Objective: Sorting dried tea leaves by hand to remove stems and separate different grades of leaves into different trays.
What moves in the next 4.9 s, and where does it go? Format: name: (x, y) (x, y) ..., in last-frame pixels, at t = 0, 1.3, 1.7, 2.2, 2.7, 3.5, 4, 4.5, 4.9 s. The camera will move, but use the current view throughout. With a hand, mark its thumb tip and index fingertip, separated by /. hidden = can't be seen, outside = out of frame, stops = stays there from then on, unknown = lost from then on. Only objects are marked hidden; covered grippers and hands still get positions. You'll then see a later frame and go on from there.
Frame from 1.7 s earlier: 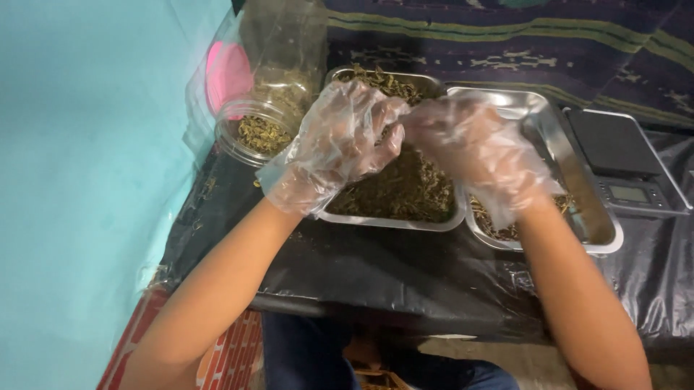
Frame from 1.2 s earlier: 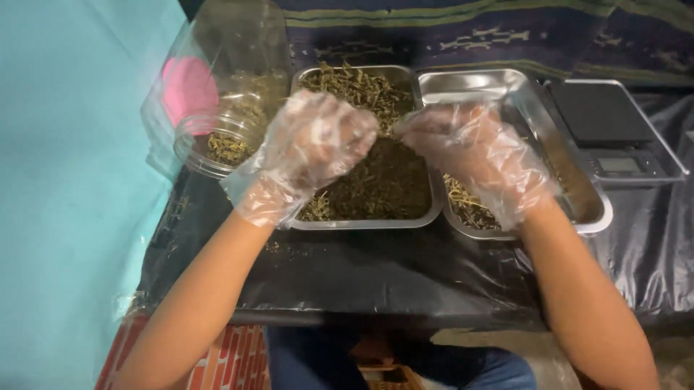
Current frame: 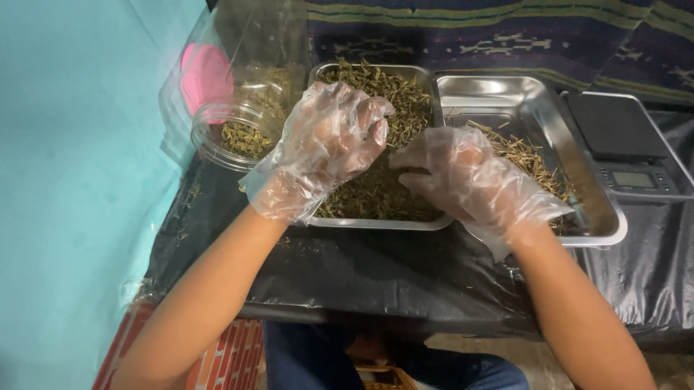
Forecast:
small bunch of dried tea leaves: (374, 130) (344, 184) (252, 143) (253, 142) (253, 142) hidden hidden hidden hidden
left hand: (377, 126)/(382, 117) (302, 232)/(338, 178) (271, 163)/(258, 165) (288, 185)/(275, 197) (421, 173)/(411, 160) (285, 175)/(284, 166) (233, 172)/(255, 148) (377, 122)/(383, 106) (380, 93)/(394, 90)
right hand: (397, 172)/(398, 167) (456, 129)/(456, 138) (434, 133)/(440, 140) (418, 163)/(417, 156) (423, 157)/(421, 156) (422, 137)/(424, 152) (433, 136)/(428, 140) (417, 150)/(405, 146) (382, 205)/(370, 166)

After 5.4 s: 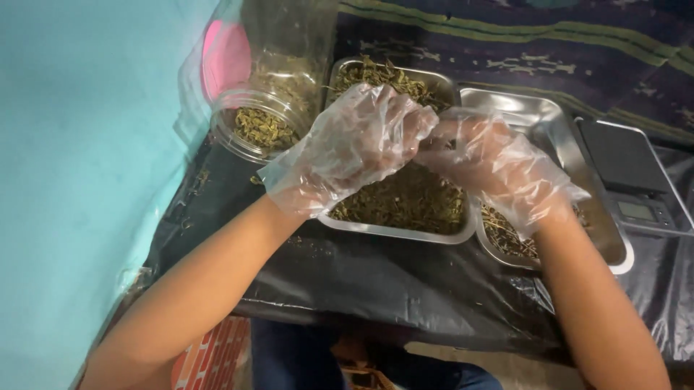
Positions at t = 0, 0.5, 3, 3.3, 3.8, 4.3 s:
left hand: (398, 138)/(422, 109) (417, 149)/(416, 113) (417, 117)/(405, 117) (424, 122)/(399, 132) (423, 117)/(404, 125) (406, 126)/(400, 123)
right hand: (414, 154)/(420, 129) (406, 169)/(408, 165) (430, 189)/(406, 137) (426, 166)/(431, 132) (445, 146)/(440, 148) (448, 185)/(443, 178)

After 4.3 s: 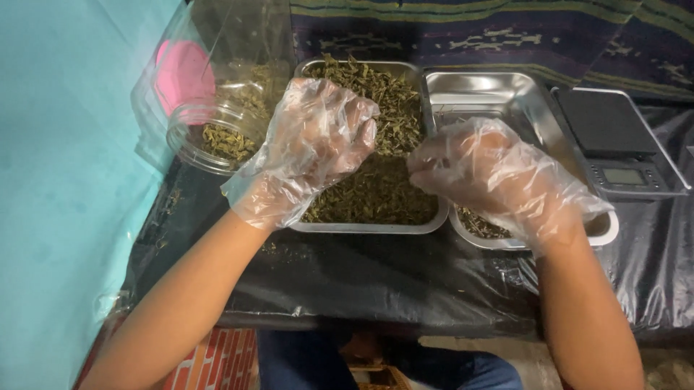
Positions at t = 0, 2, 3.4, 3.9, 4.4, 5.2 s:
small bunch of dried tea leaves: (367, 124) (364, 130) (372, 134) (367, 133) (376, 143) (312, 171)
left hand: (365, 122)/(360, 119) (354, 119)/(338, 134) (385, 125)/(366, 124) (374, 126)/(369, 117) (386, 139)/(374, 138) (331, 158)/(328, 160)
right hand: (414, 176)/(411, 170) (386, 140)/(378, 128) (449, 143)/(443, 107) (436, 152)/(438, 167) (418, 154)/(414, 155) (406, 134)/(401, 137)

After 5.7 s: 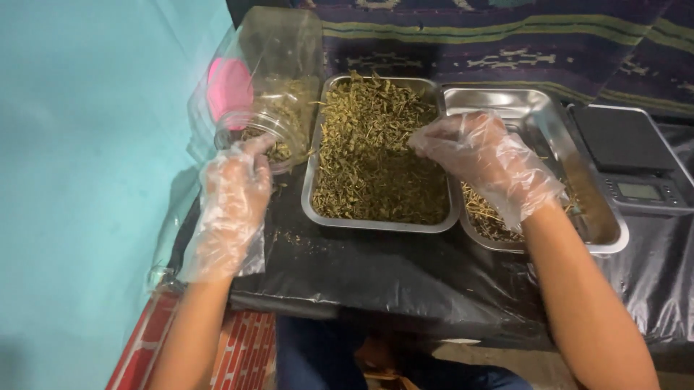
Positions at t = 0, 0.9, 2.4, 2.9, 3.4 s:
left hand: (258, 167)/(272, 146) (304, 144)/(300, 157) (316, 153)/(332, 160) (265, 150)/(257, 149) (350, 150)/(370, 128)
right hand: (419, 145)/(415, 142) (420, 151)/(420, 153) (413, 147)/(422, 172) (420, 150)/(436, 170) (425, 148)/(436, 169)

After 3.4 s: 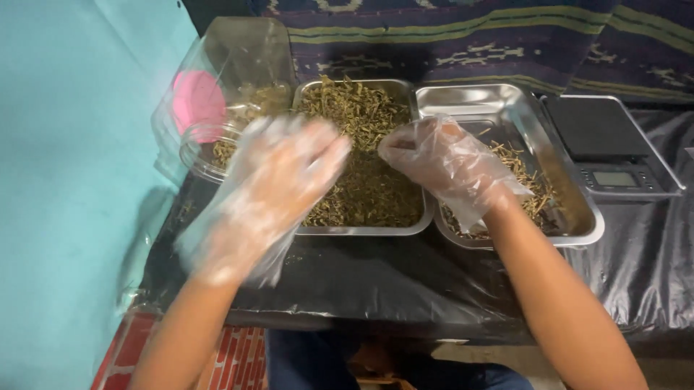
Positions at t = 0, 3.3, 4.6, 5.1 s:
left hand: (317, 156)/(335, 134) (360, 146)/(340, 161) (349, 145)/(339, 157) (355, 148)/(345, 158)
right hand: (395, 150)/(407, 171) (400, 149)/(401, 146) (347, 188)/(361, 172) (379, 154)/(384, 153)

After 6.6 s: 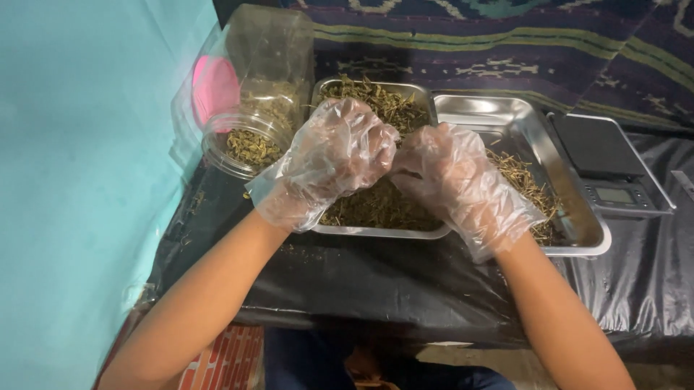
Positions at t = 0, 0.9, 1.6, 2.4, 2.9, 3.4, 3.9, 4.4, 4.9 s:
thin dried tea stem: hidden (409, 166) (468, 171) hidden hidden hidden hidden hidden hidden
left hand: (389, 151)/(367, 147) (389, 157)/(373, 162) (396, 158)/(402, 144) (395, 153)/(388, 158) (392, 156)/(382, 167) (360, 122)/(348, 139) (390, 155)/(378, 163) (411, 181)/(393, 164) (399, 158)/(375, 173)
right hand: (395, 173)/(399, 167) (416, 170)/(413, 161) (469, 170)/(497, 188) (445, 169)/(442, 168) (408, 203)/(416, 195) (487, 152)/(487, 154) (408, 176)/(414, 171) (423, 167)/(424, 167) (433, 149)/(436, 158)

